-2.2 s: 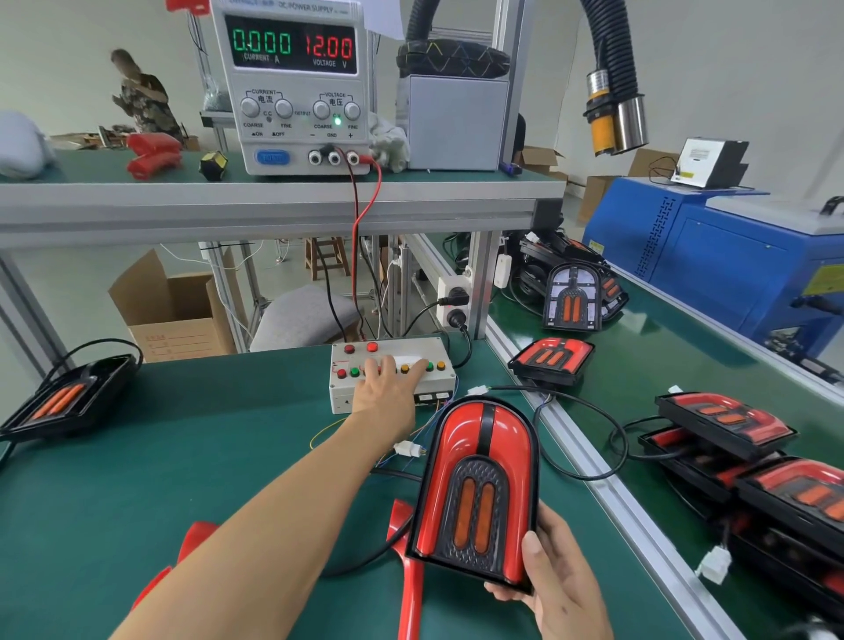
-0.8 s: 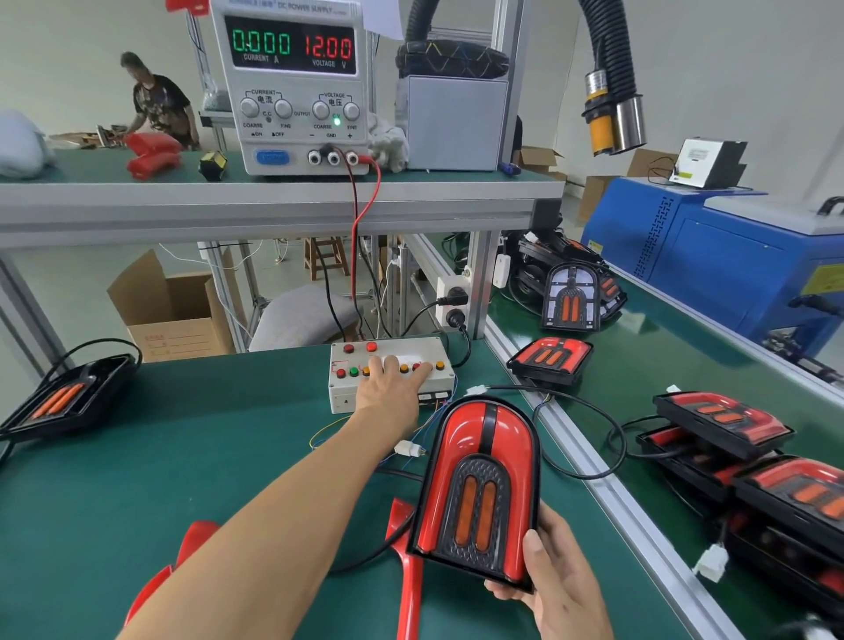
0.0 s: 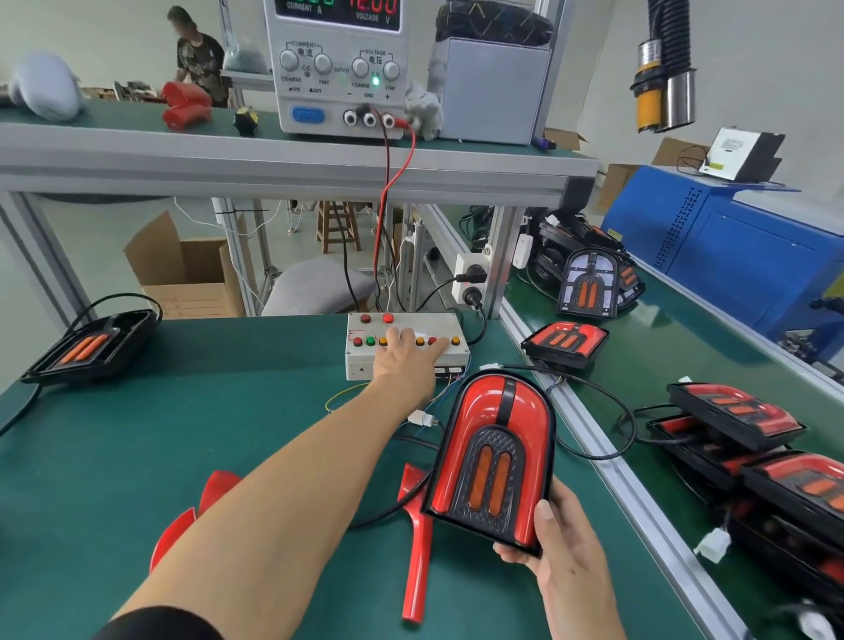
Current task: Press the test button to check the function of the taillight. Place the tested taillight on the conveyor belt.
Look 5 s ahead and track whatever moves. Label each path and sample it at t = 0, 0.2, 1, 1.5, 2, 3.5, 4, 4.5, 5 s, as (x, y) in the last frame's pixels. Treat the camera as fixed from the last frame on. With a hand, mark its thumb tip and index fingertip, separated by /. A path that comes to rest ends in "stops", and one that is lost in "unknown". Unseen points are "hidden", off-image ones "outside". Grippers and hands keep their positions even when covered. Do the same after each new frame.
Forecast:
red and black taillight: (493, 459) (492, 460) (502, 470) (507, 475) (503, 498) (498, 472) (503, 465) (493, 437) (529, 360)
white test connector with colored wires: (415, 417) (415, 417) (416, 405) (430, 394) (427, 400) hidden (391, 456) stops
left hand: (412, 380)/(439, 337) (412, 384)/(441, 332) (420, 404)/(424, 396) (434, 397)/(434, 393) (424, 403)/(427, 390) (346, 437)/(357, 445) (363, 485)/(345, 464) (408, 520)/(378, 522) (498, 442)/(517, 448)
right hand: (530, 513)/(520, 475) (529, 512)/(521, 473) (542, 497)/(517, 499) (533, 431)/(542, 429) (420, 402)/(433, 406) (528, 516)/(533, 552) (531, 501)/(509, 524) (527, 490)/(493, 492) (559, 414)/(519, 403)

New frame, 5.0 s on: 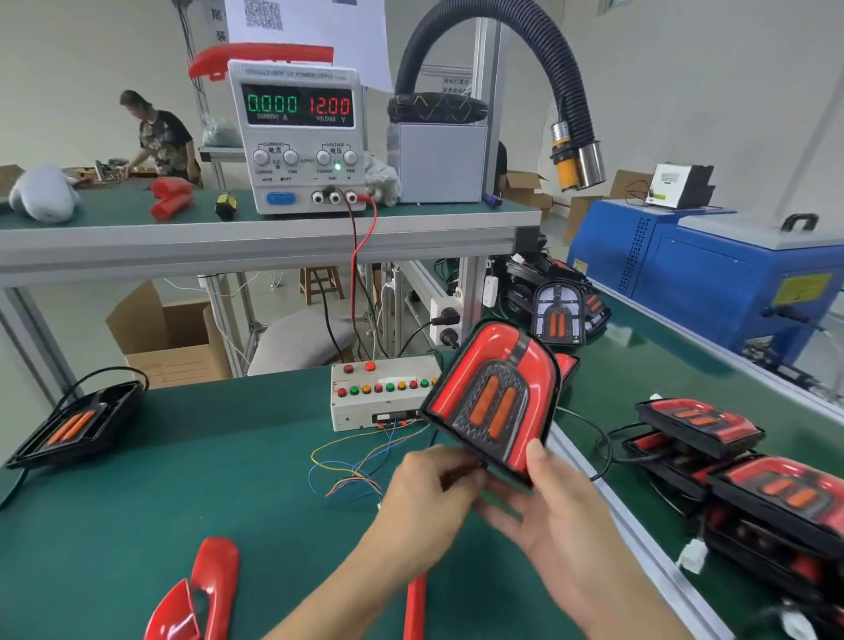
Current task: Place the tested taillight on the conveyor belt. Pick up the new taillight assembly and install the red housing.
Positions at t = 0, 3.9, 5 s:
red and black taillight: (494, 396) (531, 391) (531, 391)
black taillight assembly with orange strips: (76, 425) hidden (280, 589)

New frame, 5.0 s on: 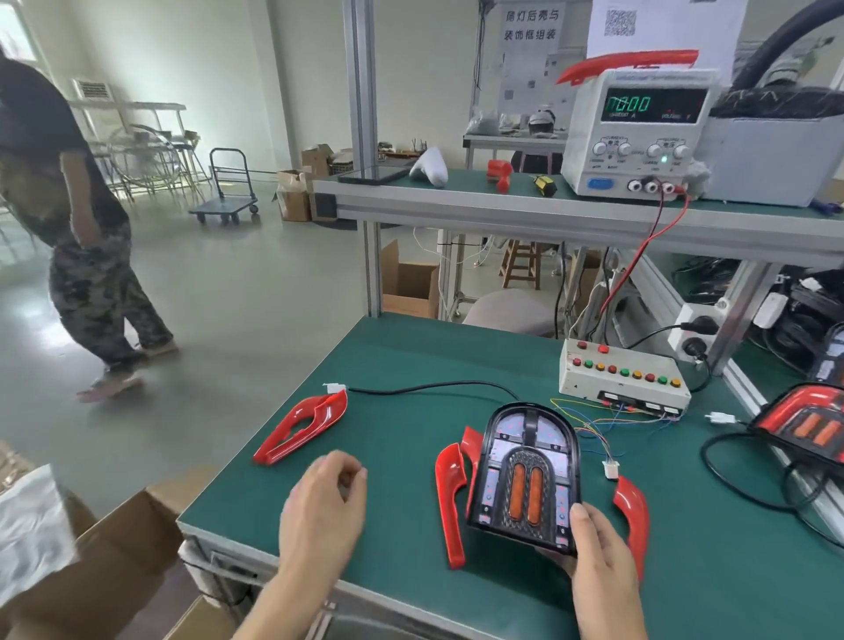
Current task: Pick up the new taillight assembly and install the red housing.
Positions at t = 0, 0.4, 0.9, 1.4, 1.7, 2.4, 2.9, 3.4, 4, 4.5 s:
black taillight assembly with orange strips: (526, 479) (526, 478) (524, 479) (522, 479) (523, 477) (519, 478) (520, 479) (521, 480) (559, 452) (566, 458)
curved red housing piece: (310, 428) (310, 423) (394, 424) (479, 441) (493, 448) (497, 444) (491, 460) (487, 470) (520, 452) (525, 458)
left hand: (359, 475)/(361, 479) (333, 425)/(312, 404) (390, 431)/(396, 437) (485, 440)/(477, 444) (505, 446)/(488, 449) (503, 431)/(483, 448) (489, 432)/(487, 416) (497, 446)/(500, 460) (529, 437)/(531, 438) (511, 413)/(536, 420)
right hand: (570, 507)/(555, 498) (570, 508)/(553, 504) (567, 506)/(552, 498) (566, 508)/(547, 498) (566, 506)/(546, 496) (560, 507)/(541, 499) (567, 509)/(542, 504) (567, 507)/(537, 505) (556, 507)/(559, 491) (558, 510)/(562, 499)

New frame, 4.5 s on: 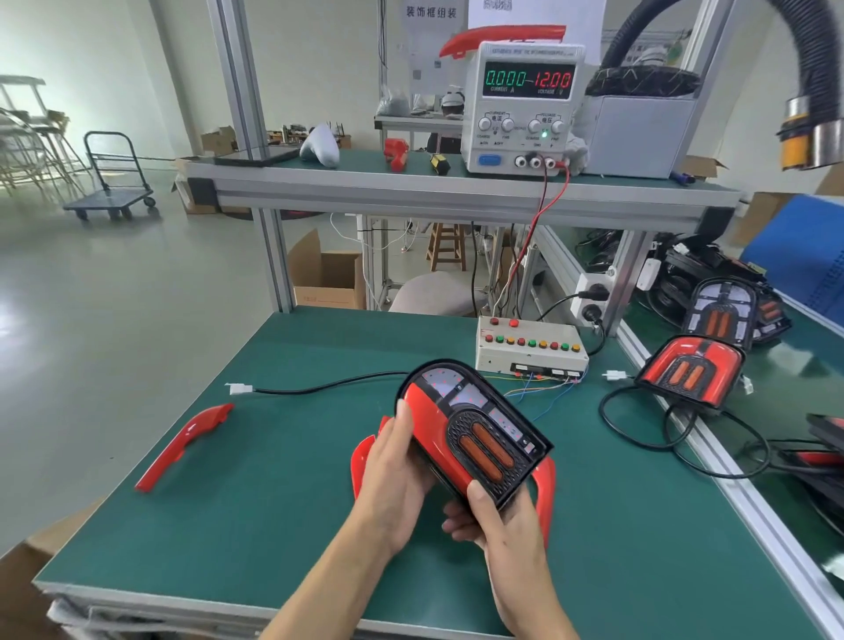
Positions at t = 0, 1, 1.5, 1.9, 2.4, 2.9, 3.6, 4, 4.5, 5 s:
black taillight assembly with orange strips: (472, 435) (463, 441) (466, 438) (461, 433) (464, 436) (462, 434) (432, 433) (472, 472) (473, 489) (465, 488)
curved red housing piece: (434, 441) (421, 449) (426, 447) (423, 443) (426, 446) (425, 445) (396, 443) (436, 476) (438, 493) (432, 496)
curved red housing piece: (546, 496) (546, 496) (546, 496) (546, 496) (546, 496) (546, 496) (545, 485) (573, 443) (508, 463) (497, 462)
left hand: (412, 399)/(443, 402) (407, 398)/(422, 394) (408, 395)/(422, 387) (404, 395)/(420, 384) (406, 400)/(423, 391) (420, 419)/(419, 401) (391, 405)/(396, 389) (445, 430)/(449, 409) (460, 425)/(454, 417) (469, 432)/(450, 423)
right hand: (467, 487)/(472, 475) (451, 499)/(467, 463) (456, 494)/(466, 472) (455, 494)/(447, 507) (466, 489)/(454, 490) (468, 483)/(453, 489) (525, 493)/(562, 511) (556, 497)/(567, 496) (509, 497)/(521, 492) (498, 493)/(515, 474)

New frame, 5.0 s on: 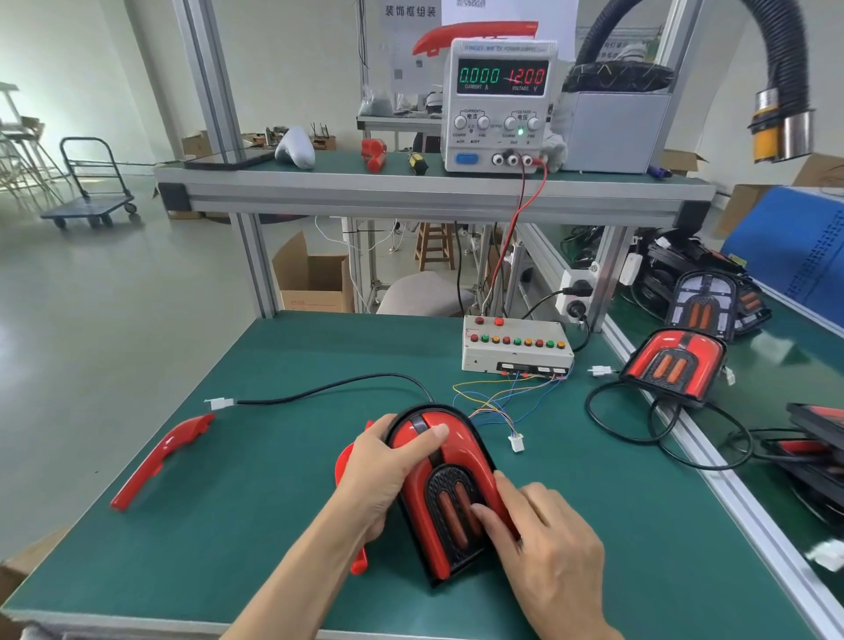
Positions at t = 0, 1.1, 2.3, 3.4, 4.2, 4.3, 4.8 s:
black taillight assembly with orange strips: (450, 492) (452, 492) (454, 495) (462, 497) (465, 495) (467, 494) (460, 478)
curved red housing piece: (415, 501) (415, 504) (418, 507) (429, 511) (435, 510) (436, 508) (423, 491)
curved red housing piece: (481, 465) (483, 460) (485, 464) (463, 444) (470, 448) (472, 447) (487, 446)
left hand: (451, 435)/(433, 426) (432, 428)/(427, 432) (433, 426)/(442, 442) (451, 421)/(455, 431) (460, 412)/(463, 423) (467, 418)/(461, 417) (433, 411)/(431, 412)
right hand: (483, 496)/(500, 475) (507, 500)/(497, 470) (508, 501)/(497, 468) (456, 421)/(465, 456) (466, 417)/(477, 456) (470, 417)/(472, 454) (514, 489)/(495, 503)

